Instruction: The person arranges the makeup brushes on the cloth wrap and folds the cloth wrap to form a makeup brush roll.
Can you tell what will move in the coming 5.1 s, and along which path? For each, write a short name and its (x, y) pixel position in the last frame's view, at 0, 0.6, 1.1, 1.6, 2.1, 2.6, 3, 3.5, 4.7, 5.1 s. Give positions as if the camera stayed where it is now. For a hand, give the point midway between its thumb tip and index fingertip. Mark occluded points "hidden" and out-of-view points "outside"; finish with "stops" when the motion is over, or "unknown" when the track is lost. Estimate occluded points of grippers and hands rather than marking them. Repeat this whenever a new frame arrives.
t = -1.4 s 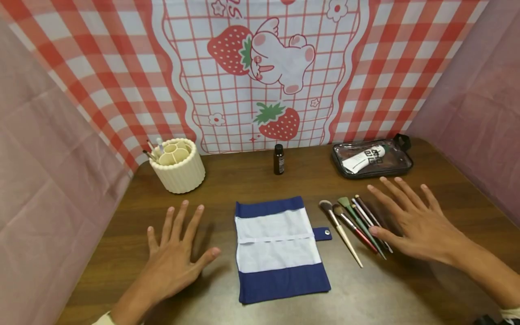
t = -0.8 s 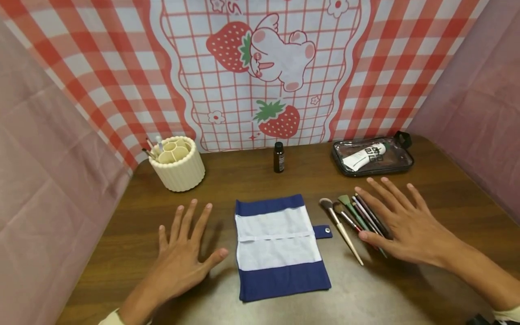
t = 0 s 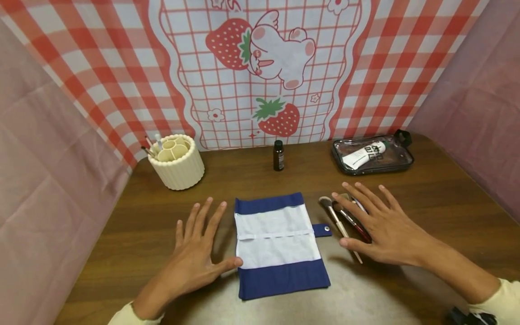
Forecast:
cream-handled angled makeup brush: (340, 228) (340, 228) (340, 228) (340, 228) (336, 230) (333, 224) (333, 227) (320, 223) (263, 191) (251, 198)
right hand: (338, 218) (329, 222) (328, 223) (327, 220) (326, 220) (326, 215) (328, 212) (314, 209) (264, 176) (253, 180)

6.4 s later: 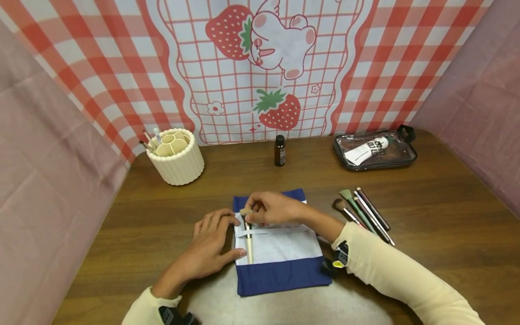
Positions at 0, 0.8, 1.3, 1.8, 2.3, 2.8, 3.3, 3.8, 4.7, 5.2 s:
red-handled makeup brush: (352, 218) (352, 218) (352, 218) (361, 224) (338, 189) (296, 179) (265, 188) (259, 201) (268, 236) (268, 237)
right hand: (246, 215) (299, 193) (338, 203) (338, 205) (324, 173) (290, 163) (264, 172) (258, 184) (263, 216) (282, 201)

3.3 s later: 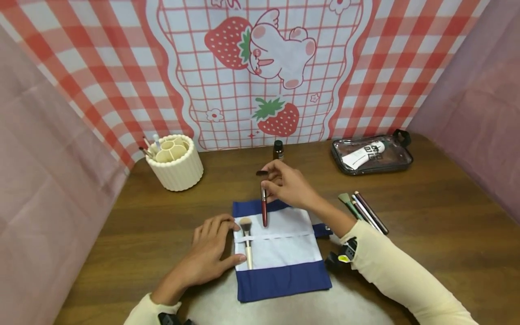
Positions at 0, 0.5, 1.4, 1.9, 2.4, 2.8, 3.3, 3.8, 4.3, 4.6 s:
red-handled makeup brush: (264, 199) (258, 210) (266, 243) stops
green makeup brush: (355, 213) (355, 213) (355, 213) (355, 213) (355, 213) (363, 228) (353, 215) (327, 195) (298, 187) (285, 192)
right hand: (262, 179) (257, 191) (262, 223) (281, 208) (339, 196) (344, 206) (337, 194) (320, 167) (299, 164) (286, 167)

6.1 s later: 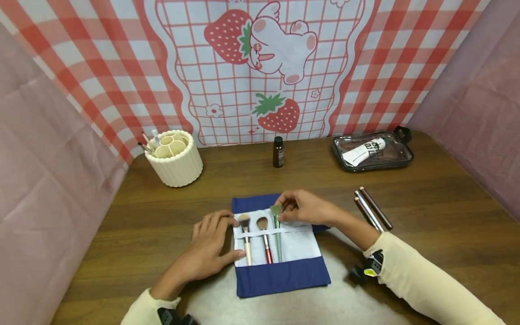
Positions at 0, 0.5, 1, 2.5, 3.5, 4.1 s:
slim dark makeup brush: (367, 215) (367, 215) (367, 215) (362, 214) (306, 195) (285, 206)
right hand: (277, 214) (278, 211) (329, 189) (346, 192) (305, 172) (284, 185)

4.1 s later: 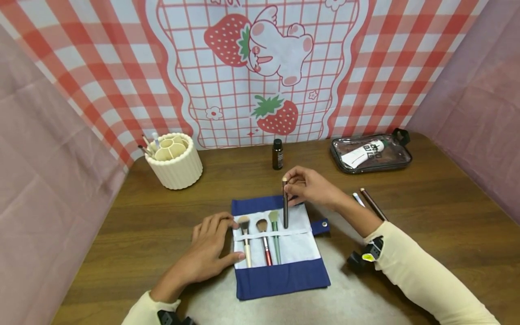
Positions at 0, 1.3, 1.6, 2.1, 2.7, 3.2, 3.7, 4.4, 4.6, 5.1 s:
slim dark makeup brush: (285, 204) (289, 241) stops
slim white makeup brush: (361, 201) (361, 201) (361, 201) (361, 201) (373, 224) (347, 208) (322, 184) (291, 196) (290, 201) (293, 221)
right hand: (284, 185) (285, 224) (292, 209) (345, 194) (352, 201) (334, 186) (315, 164) (290, 173) (288, 178) (288, 197)

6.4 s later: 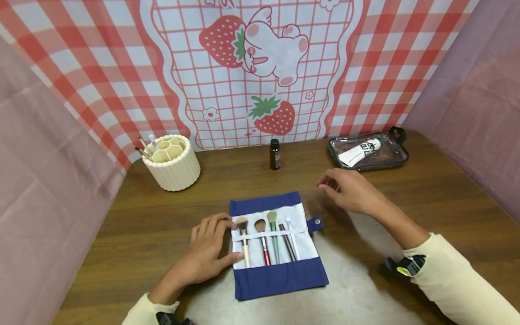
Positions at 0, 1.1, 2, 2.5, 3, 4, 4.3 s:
slim dark makeup brush: hidden (370, 199) (306, 183) (296, 203) (302, 227) (302, 238) (302, 238)
left hand: (240, 240) (239, 240) (240, 240) (239, 240) (240, 240) (236, 228) (237, 217)
right hand: (319, 188) (357, 183) (306, 168) (296, 188) (294, 206) (285, 217) (266, 272)

